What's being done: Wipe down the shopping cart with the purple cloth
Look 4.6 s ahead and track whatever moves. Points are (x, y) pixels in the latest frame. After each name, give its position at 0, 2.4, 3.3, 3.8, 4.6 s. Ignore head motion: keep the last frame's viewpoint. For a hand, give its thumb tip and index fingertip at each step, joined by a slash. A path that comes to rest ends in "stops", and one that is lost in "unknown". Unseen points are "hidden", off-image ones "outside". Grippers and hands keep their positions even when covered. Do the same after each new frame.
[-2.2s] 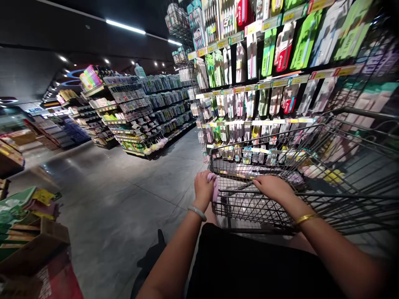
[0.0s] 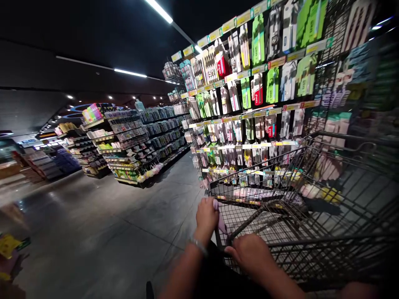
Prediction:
purple cloth: (219, 216) hidden hidden hidden (230, 210)
right hand: (227, 245)/(239, 251) (224, 240)/(232, 244) (221, 243)/(233, 242) (222, 242)/(233, 242) (227, 214)/(227, 200)

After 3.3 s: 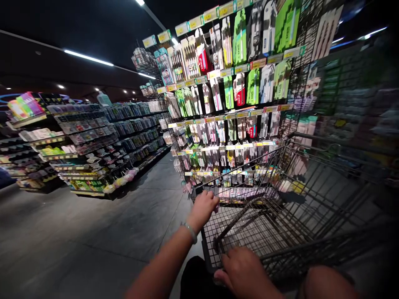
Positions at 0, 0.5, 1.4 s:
left hand: (214, 206)/(216, 206) (212, 226)/(212, 221) (226, 246)/(216, 223)
right hand: (214, 274)/(227, 268) (215, 272)/(227, 267) (221, 238)/(217, 216)

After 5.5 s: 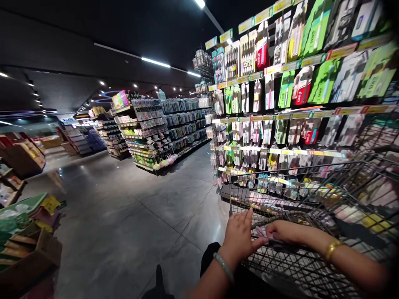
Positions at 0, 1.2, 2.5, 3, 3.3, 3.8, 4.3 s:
purple cloth: hidden (244, 210) (248, 212) (271, 216) (275, 216) (284, 217) (284, 211)
metal wire shopping cart: (315, 216) (315, 216) (315, 216) (315, 216) (315, 216) (322, 211) (321, 212)
left hand: (269, 243)/(253, 211) (251, 228)/(243, 205) (253, 226)/(239, 219) (253, 227)/(241, 219) (256, 217)/(251, 214) (282, 209)/(269, 215) (281, 207)/(265, 217)

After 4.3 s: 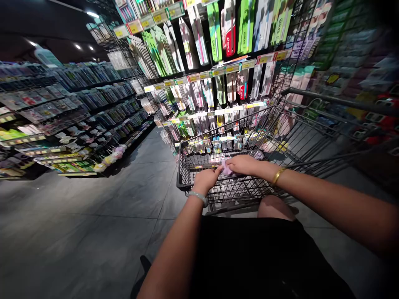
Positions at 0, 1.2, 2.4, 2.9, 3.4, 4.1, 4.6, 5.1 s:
purple cloth: (226, 168) (242, 159) (236, 177) (250, 176) (250, 181) (278, 178) (242, 182) (244, 191)
metal wire shopping cart: (249, 158) (246, 158) (238, 159) (241, 160) (240, 166) (234, 167) (238, 168) (241, 165)
left hand: (222, 166)/(214, 179) (215, 168)/(207, 176) (233, 174)/(226, 178) (229, 181)/(214, 191) (224, 189)/(208, 198) (222, 190)/(206, 198) (239, 181)/(234, 188) (237, 181)/(232, 189)
right hand: (230, 168)/(230, 171) (247, 163)/(247, 163) (233, 180)/(237, 180) (252, 183)/(252, 182) (259, 188)/(260, 188) (284, 181)/(283, 183) (251, 185)/(249, 184) (260, 201)/(245, 199)

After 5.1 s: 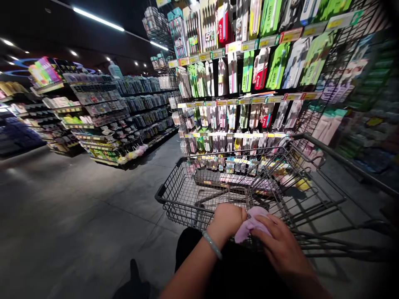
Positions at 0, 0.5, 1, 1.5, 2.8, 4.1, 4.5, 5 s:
purple cloth: (252, 224) (274, 228) (277, 230) (291, 229) (254, 217) (221, 213) (233, 213) (221, 211)
metal wire shopping cart: (252, 196) (256, 197) (256, 197) (256, 197) (256, 197) (243, 190) stops
left hand: (245, 211)/(239, 218) (288, 252)/(278, 204) (283, 245)/(278, 220) (299, 249)/(294, 226) (259, 232)/(253, 207) (218, 221)/(222, 202) (231, 222)/(232, 203) (220, 219)/(222, 202)
right hand: (267, 241)/(252, 233) (276, 233)/(270, 215) (289, 213)/(281, 208) unknown

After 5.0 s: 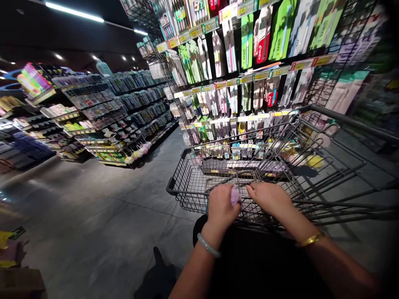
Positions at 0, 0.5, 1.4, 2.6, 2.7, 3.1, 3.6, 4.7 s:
purple cloth: (234, 196) (207, 187) (237, 198) (246, 190) (247, 188) (241, 188) (230, 189) (214, 188)
left hand: (234, 204)/(234, 187) (209, 193)/(207, 179) (243, 210)/(236, 187) (249, 198)/(241, 186) (250, 196)/(243, 185) (242, 196)/(238, 184) (230, 196)/(229, 182) (215, 195)/(213, 182)

